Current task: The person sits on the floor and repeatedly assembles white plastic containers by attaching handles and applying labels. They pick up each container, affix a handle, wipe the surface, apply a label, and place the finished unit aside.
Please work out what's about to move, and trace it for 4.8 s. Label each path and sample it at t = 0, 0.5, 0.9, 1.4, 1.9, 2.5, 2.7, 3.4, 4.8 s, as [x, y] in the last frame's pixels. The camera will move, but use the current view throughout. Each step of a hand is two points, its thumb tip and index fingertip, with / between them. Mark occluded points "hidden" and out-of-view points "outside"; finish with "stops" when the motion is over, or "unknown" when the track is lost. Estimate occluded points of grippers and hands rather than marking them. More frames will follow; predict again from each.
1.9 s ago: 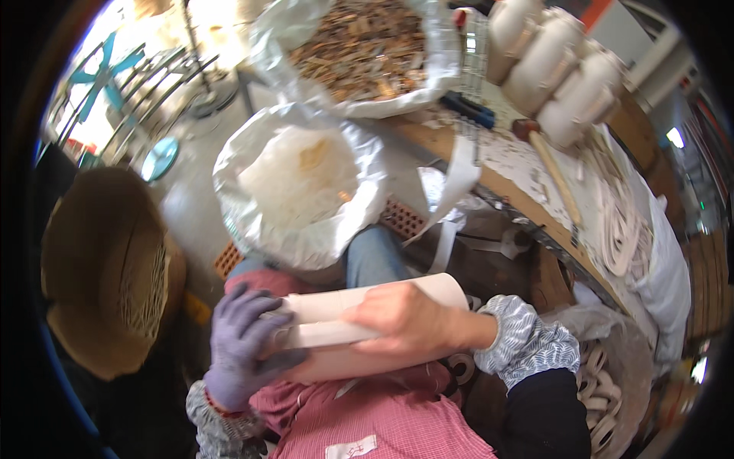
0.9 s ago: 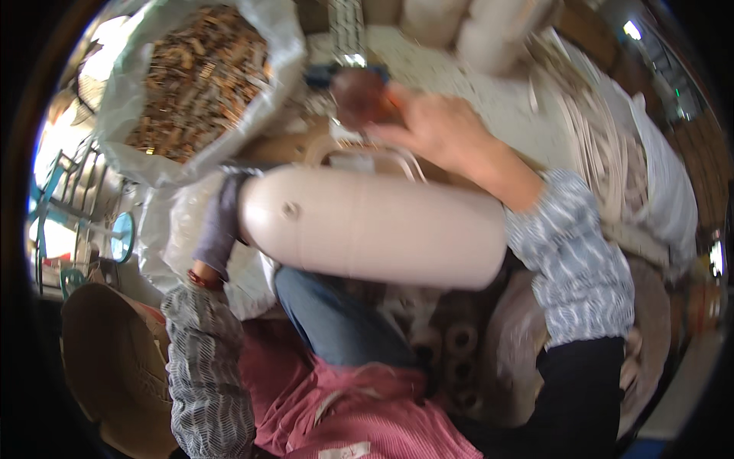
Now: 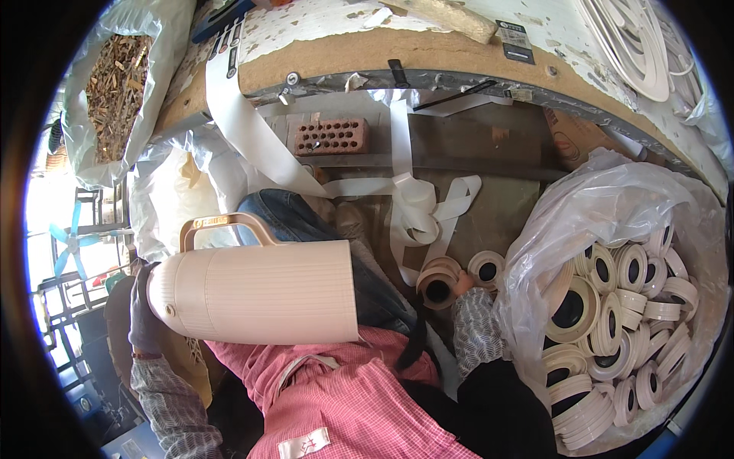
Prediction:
pale pink thermos shell: [252, 293] [242, 266] [195, 301] [182, 336] [166, 367] [179, 382] [179, 382] [193, 368] hidden
round plastic thermos base: [438, 283] [250, 206] [99, 328] [140, 351] [134, 379] hidden hidden hidden hidden
U-shaped plastic carry handle: hidden hidden hidden hidden hidden [613, 4] outside [128, 209] hidden
left hand: [159, 290]/[146, 263] [187, 322]/[172, 313] [196, 343]/[194, 334] [183, 345]/[179, 335] [116, 383]/[111, 370] [179, 424]/[156, 408] [161, 416]/[131, 397] [150, 322]/[153, 308] [192, 356]/[184, 338]
right hand: [453, 280]/[458, 275] [299, 230]/[307, 174] [168, 319]/[145, 292] [175, 411]/[150, 401] [245, 193]/[253, 185] [620, 47]/[622, 47] outside [196, 282]/[188, 278] unknown

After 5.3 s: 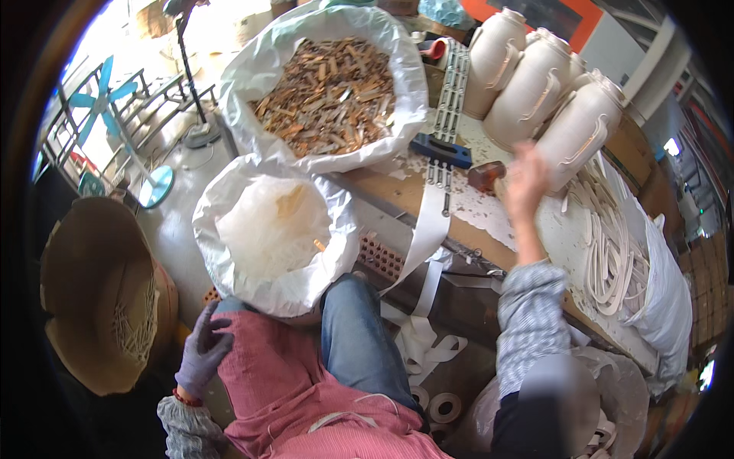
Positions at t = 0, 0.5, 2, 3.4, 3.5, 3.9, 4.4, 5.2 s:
pale pink thermos shell: hidden outside [267, 355] [144, 394] [150, 402] [145, 407] [97, 326] [280, 305]
translucent sealing ring: hidden hidden hidden hidden hidden hidden [349, 261] [347, 278]
left hand: [226, 345]/[209, 306] outside [220, 327]/[206, 291] unknown
right hand: [510, 168]/[514, 153] [476, 187]/[473, 182] [283, 321]/[282, 308] [222, 422]/[204, 397] [227, 325]/[222, 314] [301, 241]/[291, 229] [347, 259]/[345, 270] [345, 293]/[333, 270]

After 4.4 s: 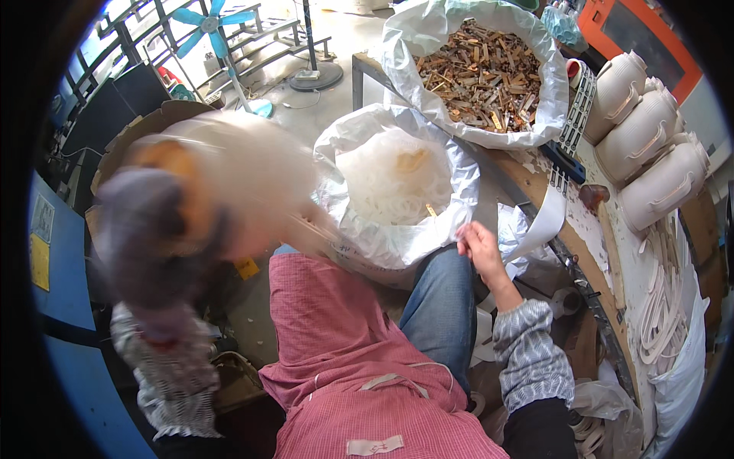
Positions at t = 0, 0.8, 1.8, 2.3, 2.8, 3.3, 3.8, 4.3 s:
pale pink thermos shell: [224, 189] [414, 244] [347, 263] [327, 322] [372, 348] [358, 358] [359, 361] [383, 354]
translucent sealing ring: [463, 229] [491, 235] hidden hidden hidden hidden hidden hidden
small gold label plate: [431, 211] hidden hidden [428, 208] [364, 239] [359, 297] [357, 304] [380, 304]
left hand: [213, 229]/[192, 182] [473, 274]/[484, 195] [387, 296]/[378, 232] [273, 344]/[264, 303] [353, 281]/[355, 251] [343, 310]/[349, 290] [345, 314]/[353, 298] [356, 308]/[357, 304]
right hand: [463, 226]/[456, 237] [485, 248]/[478, 226] [464, 233]/[453, 226] [427, 213]/[429, 212] [370, 241]/[368, 232] [373, 293]/[369, 283] [376, 311]/[365, 298] [384, 271]/[385, 262]

